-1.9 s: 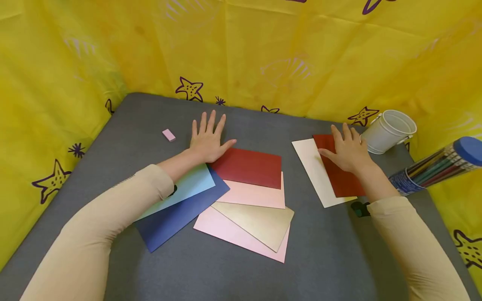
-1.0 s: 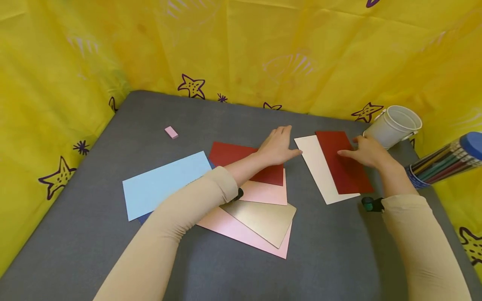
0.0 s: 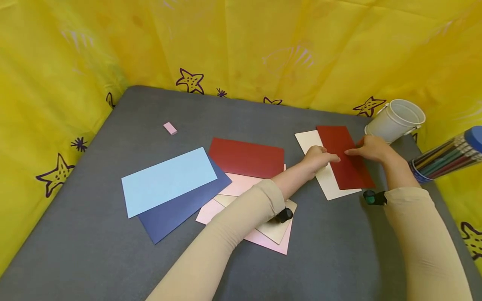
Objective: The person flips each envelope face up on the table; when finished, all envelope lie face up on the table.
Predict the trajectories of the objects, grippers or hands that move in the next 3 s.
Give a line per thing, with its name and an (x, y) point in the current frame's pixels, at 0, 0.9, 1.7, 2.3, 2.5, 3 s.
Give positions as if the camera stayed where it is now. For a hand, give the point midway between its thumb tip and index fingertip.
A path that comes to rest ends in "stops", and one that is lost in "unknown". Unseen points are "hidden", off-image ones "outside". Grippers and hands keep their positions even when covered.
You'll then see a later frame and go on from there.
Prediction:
dark red envelope: (344, 156) (341, 156) (333, 149) (317, 146) (312, 147) (299, 151)
left hand: (333, 155) (328, 153) (311, 148) (284, 129) (277, 124) (269, 125)
right hand: (353, 154) (352, 152) (342, 134) (326, 131) (320, 132) (306, 134)

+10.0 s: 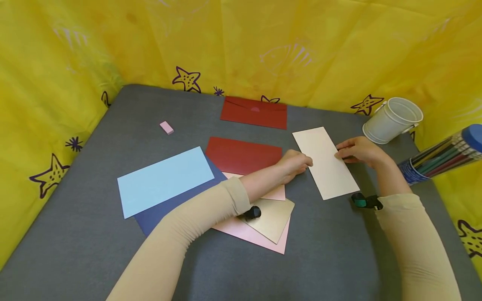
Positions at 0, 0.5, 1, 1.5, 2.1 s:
cream white envelope: (325, 161) (325, 156) (316, 158) (305, 161) (293, 150)
left hand: (309, 163) (305, 156) (285, 141) (271, 134) (256, 130)
right hand: (335, 152) (336, 145) (326, 144) (314, 145) (311, 139)

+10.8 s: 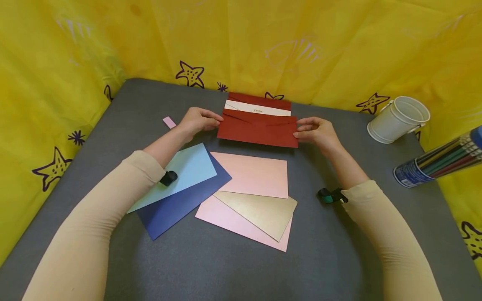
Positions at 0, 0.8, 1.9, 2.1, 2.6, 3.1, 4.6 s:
left hand: (216, 120) (217, 119) (216, 120) (215, 118) (229, 132) (237, 157) (232, 164)
right hand: (295, 128) (290, 128) (290, 126) (290, 126) (283, 137) (279, 160) (283, 164)

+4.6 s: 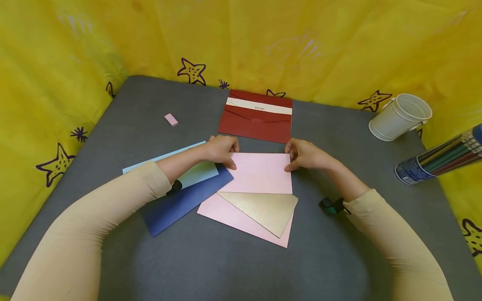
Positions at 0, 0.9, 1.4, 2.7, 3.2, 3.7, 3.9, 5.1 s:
peach pink envelope: (255, 173) (274, 157) (270, 143) (264, 129) (258, 131) (254, 131) stops
left hand: (233, 161) (233, 144) (231, 132) (220, 120) (216, 124) (216, 126) (217, 129) (212, 131)
right hand: (284, 162) (306, 151) (307, 143) (299, 130) (295, 128) (290, 132) stops

